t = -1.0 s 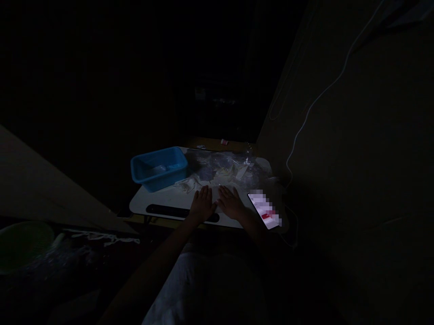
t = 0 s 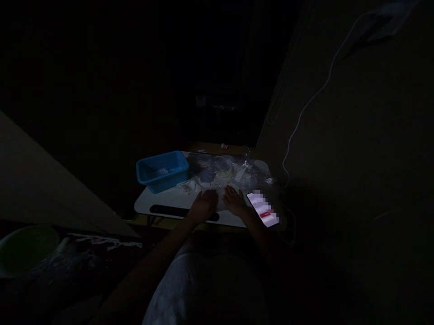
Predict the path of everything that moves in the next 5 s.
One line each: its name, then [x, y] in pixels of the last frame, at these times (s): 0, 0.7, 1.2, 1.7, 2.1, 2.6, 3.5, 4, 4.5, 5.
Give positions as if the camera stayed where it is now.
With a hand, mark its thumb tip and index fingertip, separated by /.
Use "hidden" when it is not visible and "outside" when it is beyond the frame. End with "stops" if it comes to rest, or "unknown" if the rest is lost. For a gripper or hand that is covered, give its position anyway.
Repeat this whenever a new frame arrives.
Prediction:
left hand: [213, 207]/[217, 194] [215, 203]/[221, 195] [214, 191]/[220, 193] [211, 194]/[214, 195] [211, 192]/[214, 198] [211, 197]/[213, 196] [207, 200]/[210, 201] [208, 202]/[216, 195] [208, 209]/[215, 198] [212, 226]/[218, 215]
right hand: [223, 197]/[223, 189] [227, 196]/[223, 191] [240, 178]/[228, 187] [226, 199]/[225, 200] [227, 198]/[225, 199] [229, 198]/[228, 196] [230, 198]/[230, 198] [235, 198]/[229, 194] [219, 206]/[218, 195] [225, 206]/[225, 195]

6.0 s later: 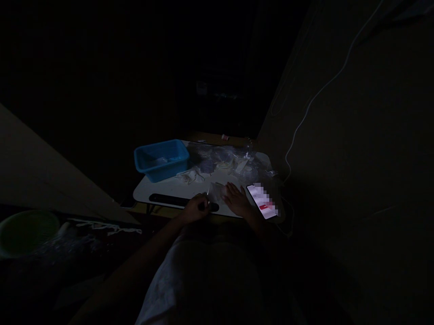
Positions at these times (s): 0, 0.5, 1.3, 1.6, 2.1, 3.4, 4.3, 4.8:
left hand: [207, 208]/[206, 208] [202, 206]/[210, 201] [209, 195]/[212, 197] [211, 195]/[212, 188] [210, 207]/[215, 198] [208, 216]/[214, 203] stops
right hand: [224, 198]/[224, 187] [224, 200]/[223, 184] [217, 194]/[214, 195] [216, 194]/[215, 194] [220, 193]/[220, 192] [214, 201]/[213, 190] [213, 202]/[213, 191] [221, 198]/[222, 187]

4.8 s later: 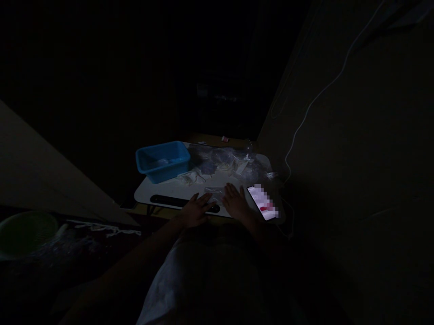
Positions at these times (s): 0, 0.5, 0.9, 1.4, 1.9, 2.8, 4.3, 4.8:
left hand: [209, 218]/[216, 203] [213, 199]/[217, 191] [212, 198]/[215, 188] [213, 198]/[215, 188] [213, 198]/[215, 188] [214, 197]/[215, 188] [212, 213]/[214, 211] [215, 209]/[218, 207]
right hand: [221, 199]/[223, 188] [212, 203]/[213, 193] [211, 207]/[215, 190] [218, 204]/[224, 189] [218, 199]/[221, 187] [225, 203]/[229, 194] [220, 219]/[222, 201] [221, 211]/[222, 196]

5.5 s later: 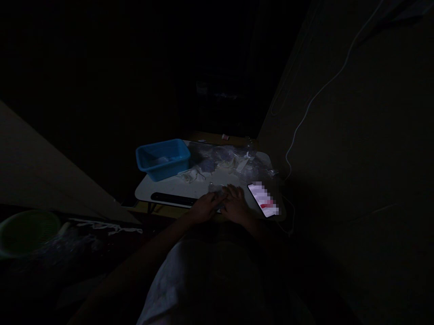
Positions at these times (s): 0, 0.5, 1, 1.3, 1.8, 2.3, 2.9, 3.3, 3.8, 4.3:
left hand: [214, 209]/[225, 197] [211, 206]/[215, 201] [215, 200]/[214, 199] [212, 197]/[211, 199] [209, 194]/[208, 190] [220, 204]/[219, 190] [220, 210]/[218, 191] [221, 209]/[217, 190] [221, 209]/[217, 191] [213, 203]/[211, 189]
right hand: [221, 208]/[219, 196] [222, 208]/[220, 196] [224, 198]/[220, 197] [225, 192]/[222, 190] [225, 191]/[224, 185] [227, 191]/[225, 185] [215, 200]/[217, 190] [223, 199]/[228, 189] [216, 200]/[218, 188] [218, 200]/[222, 188]

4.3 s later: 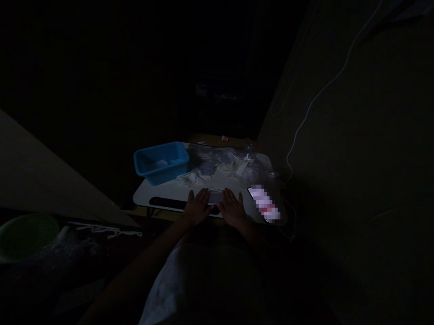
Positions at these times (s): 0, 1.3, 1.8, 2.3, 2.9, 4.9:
clear plastic bag: [216, 197] [219, 195] [219, 193] [208, 190] [163, 157] [163, 169]
left hand: [212, 206]/[211, 192] [216, 202]/[216, 192] [214, 195]/[216, 194] [204, 189]/[199, 196] [142, 155]/[144, 154] [158, 175]/[159, 172]
right hand: [218, 204]/[221, 191] [226, 204]/[219, 192] [226, 191]/[221, 188] [218, 188]/[217, 184] [176, 152]/[175, 147] unknown

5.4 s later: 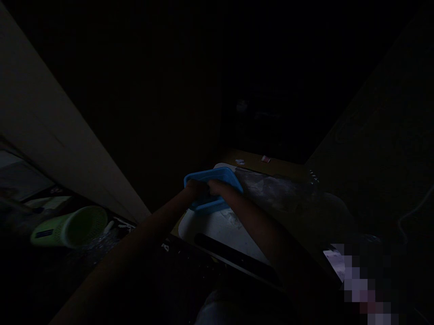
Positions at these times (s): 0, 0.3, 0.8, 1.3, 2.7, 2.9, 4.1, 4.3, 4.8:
clear plastic bag: [206, 191] [205, 190] [232, 173] [264, 217] [298, 246] [302, 249] [301, 245] [295, 241] [306, 262]

